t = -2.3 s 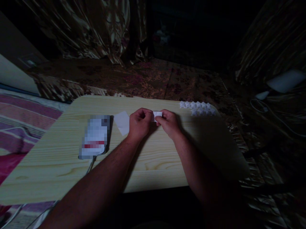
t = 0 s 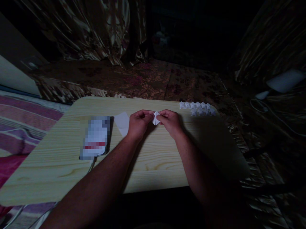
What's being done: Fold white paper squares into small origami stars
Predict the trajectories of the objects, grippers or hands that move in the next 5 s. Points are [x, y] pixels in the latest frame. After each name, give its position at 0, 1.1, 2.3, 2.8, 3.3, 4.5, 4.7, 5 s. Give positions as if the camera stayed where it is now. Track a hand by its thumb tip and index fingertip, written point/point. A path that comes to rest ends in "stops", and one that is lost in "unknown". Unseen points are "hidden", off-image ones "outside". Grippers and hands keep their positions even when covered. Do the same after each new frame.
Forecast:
small folded white paper: [156, 118] [153, 112] [152, 113] [152, 113] stops
left hand: [154, 115]/[154, 113] [155, 117]/[153, 115] [155, 116]/[155, 117] [157, 117]/[157, 116] [157, 117]/[154, 116] [159, 119]/[156, 115] stops

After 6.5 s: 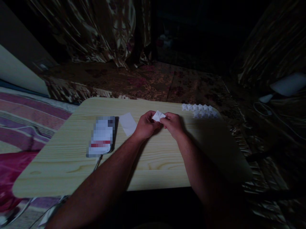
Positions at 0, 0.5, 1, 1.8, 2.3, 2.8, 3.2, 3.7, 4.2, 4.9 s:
left hand: [162, 124]/[160, 117] [162, 125]/[160, 118] [162, 125]/[160, 118] [160, 125]/[159, 117] [161, 126]/[159, 118] [161, 126]/[159, 119] [161, 127]/[160, 119] [158, 119]/[158, 117] [157, 121]/[156, 117] [156, 119]/[153, 114]

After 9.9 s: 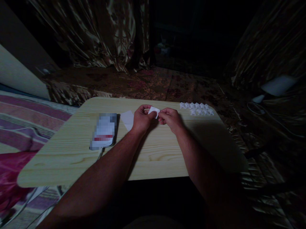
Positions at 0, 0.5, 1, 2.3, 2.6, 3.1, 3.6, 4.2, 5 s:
small folded white paper: [154, 111] [155, 112] [155, 110] [155, 112] [155, 113] [156, 119] [156, 120] [155, 123] [158, 124]
left hand: [156, 113]/[152, 108] [158, 114]/[153, 108] [158, 114]/[153, 107] [157, 115]/[153, 107] [158, 116]/[156, 110] [157, 115]/[156, 113] [157, 117]/[155, 114] [156, 119]/[155, 116] [159, 122]/[157, 117]
right hand: [158, 114]/[160, 114] [159, 115]/[161, 116] [160, 114]/[162, 114] [159, 116]/[160, 116] [159, 117]/[160, 117] stops

